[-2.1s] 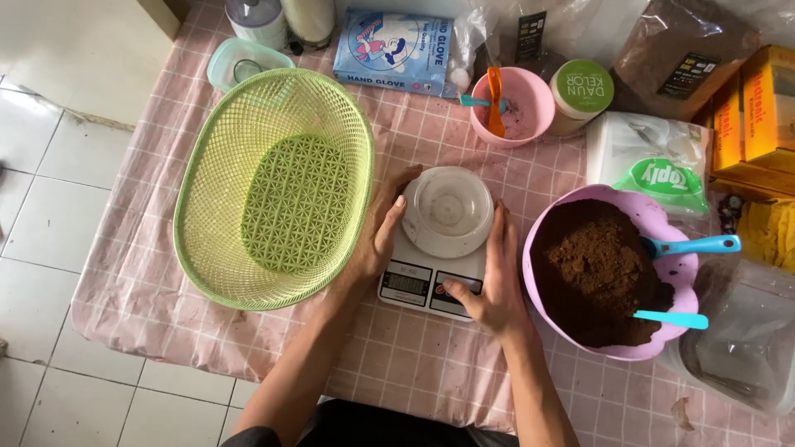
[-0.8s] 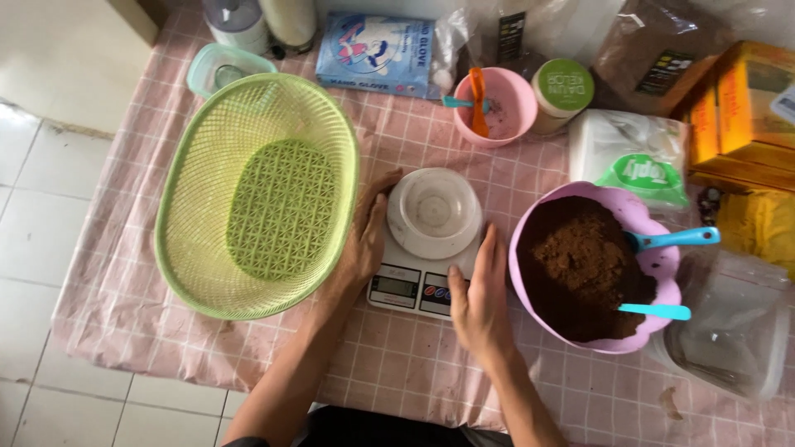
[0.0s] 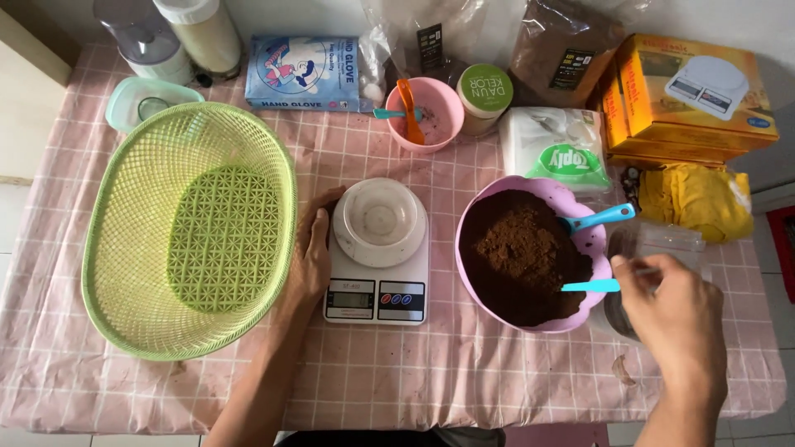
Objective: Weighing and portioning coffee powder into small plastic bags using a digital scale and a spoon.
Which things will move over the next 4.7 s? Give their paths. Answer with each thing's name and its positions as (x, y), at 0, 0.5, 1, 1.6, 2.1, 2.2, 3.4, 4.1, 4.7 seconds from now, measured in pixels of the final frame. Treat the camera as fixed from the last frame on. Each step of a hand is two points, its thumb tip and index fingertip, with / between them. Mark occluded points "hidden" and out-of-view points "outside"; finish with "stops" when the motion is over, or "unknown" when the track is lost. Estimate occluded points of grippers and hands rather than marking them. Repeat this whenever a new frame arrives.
turquoise plastic spoon: (584, 287) (584, 280) (568, 224) (551, 243) (571, 192) (561, 189) (572, 267) (579, 260) (523, 283)
right hand: (619, 264)/(637, 279) (605, 286)/(600, 271) (599, 224)/(596, 207) (584, 240)/(577, 227) (596, 193)/(599, 188) (576, 200)/(583, 187) (611, 303)/(620, 292) (611, 298)/(621, 282) (557, 322)/(559, 311)

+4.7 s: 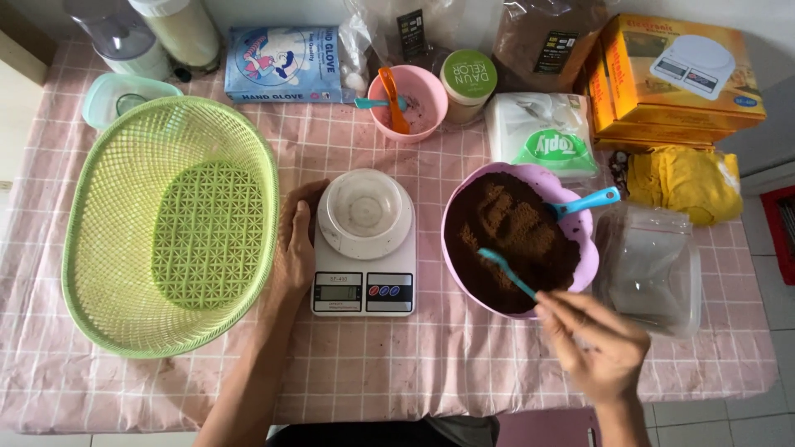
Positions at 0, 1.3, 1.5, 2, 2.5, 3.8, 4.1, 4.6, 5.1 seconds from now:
turquoise plastic spoon: (511, 273) (563, 250) (585, 260) (580, 275) (549, 290) (516, 246) (528, 237) (560, 215) (548, 193)
right hand: (543, 311)/(545, 300) (591, 280)/(593, 273) (616, 292)/(616, 287) (597, 313)/(608, 299) (577, 331)/(580, 318) (545, 282)/(548, 271) (560, 269)/(564, 256) (590, 239)/(595, 226) (568, 214)/(574, 197)

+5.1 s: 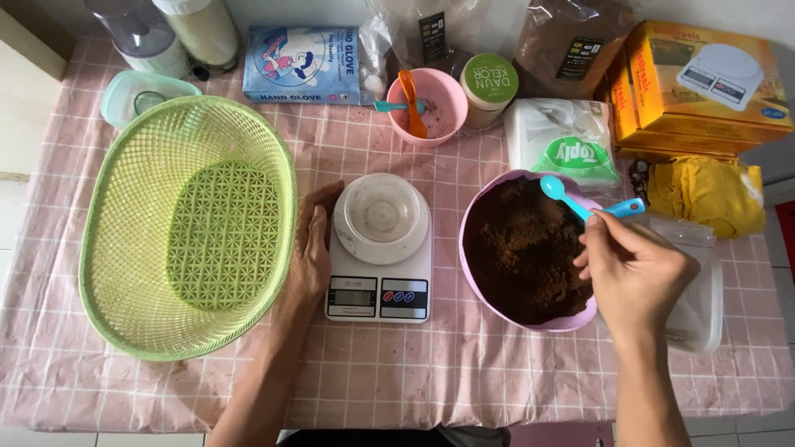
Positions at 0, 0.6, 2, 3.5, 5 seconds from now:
turquoise plastic spoon: (570, 202) (507, 275) (578, 304) (608, 315) (547, 295)
right hand: (591, 225)/(597, 208) (552, 322)/(533, 302) (609, 350)/(614, 333) (654, 350)/(655, 326) (586, 335)/(590, 313)

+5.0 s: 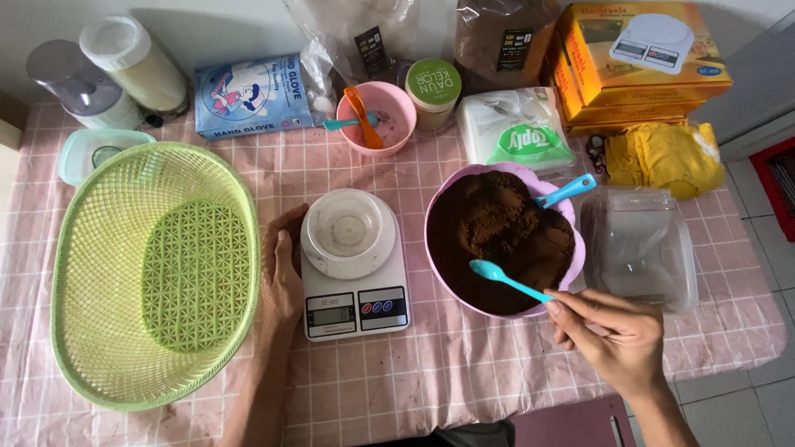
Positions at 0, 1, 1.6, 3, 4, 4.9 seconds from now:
turquoise plastic spoon: (512, 283) (542, 223) (526, 208) (498, 206) (527, 204) (550, 234)
right hand: (553, 316)/(554, 295) (572, 253)/(575, 237) (552, 233)/(556, 216) (521, 232)/(514, 223) (560, 223)/(563, 213) (593, 264)/(593, 247)

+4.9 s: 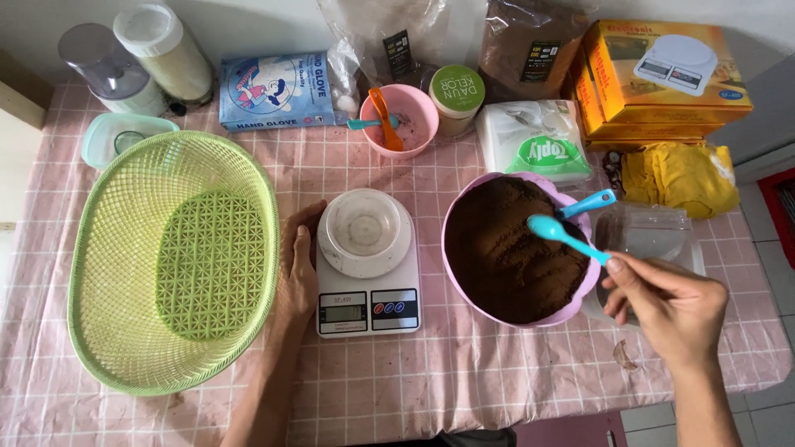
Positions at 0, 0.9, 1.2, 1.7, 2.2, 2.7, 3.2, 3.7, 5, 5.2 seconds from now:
turquoise plastic spoon: (570, 241) (573, 226) (612, 236) (531, 275) (510, 301) (562, 295) (601, 280) (609, 250) (586, 269) (592, 274)
right hand: (614, 273)/(615, 256) (602, 256)/(606, 242) (649, 268)/(658, 251) (546, 318)/(548, 310) (544, 337)/(547, 320) (601, 337)/(606, 320) (650, 307)/(653, 300) (662, 248)/(652, 235) (622, 298)/(624, 289) (631, 304)/(629, 294)

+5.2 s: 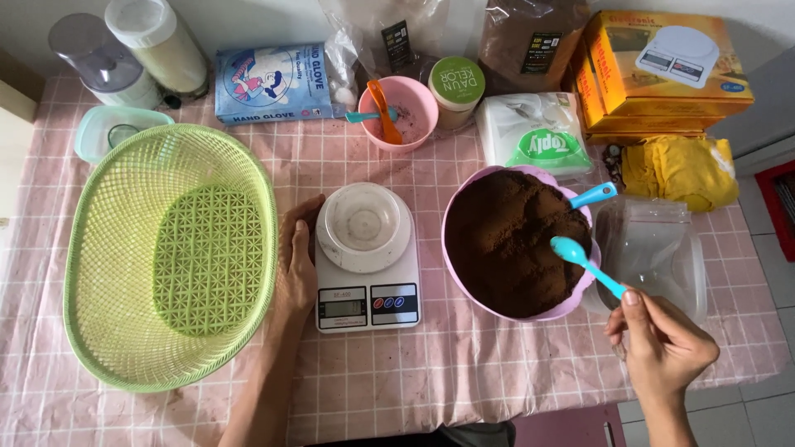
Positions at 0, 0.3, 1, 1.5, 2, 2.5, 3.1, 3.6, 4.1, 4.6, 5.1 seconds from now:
turquoise plastic spoon: (590, 267) (533, 287) (509, 273) (552, 255) (572, 229) (548, 220) (581, 234) (567, 199) stops
blue measuring scoop: (590, 196) (590, 196) (590, 196) (590, 196) (590, 196) (590, 196) (590, 196) (567, 179) (563, 194) (529, 227) (574, 211)
right hand: (629, 297)/(627, 287) (572, 317)/(574, 302) (541, 304)/(544, 290) (587, 289)/(586, 284) (598, 255)/(601, 253) (577, 238)/(581, 240) (611, 243)/(619, 233) (568, 191)/(582, 180) (585, 201)/(596, 195) (536, 242)/(537, 237) (607, 203)/(609, 208)

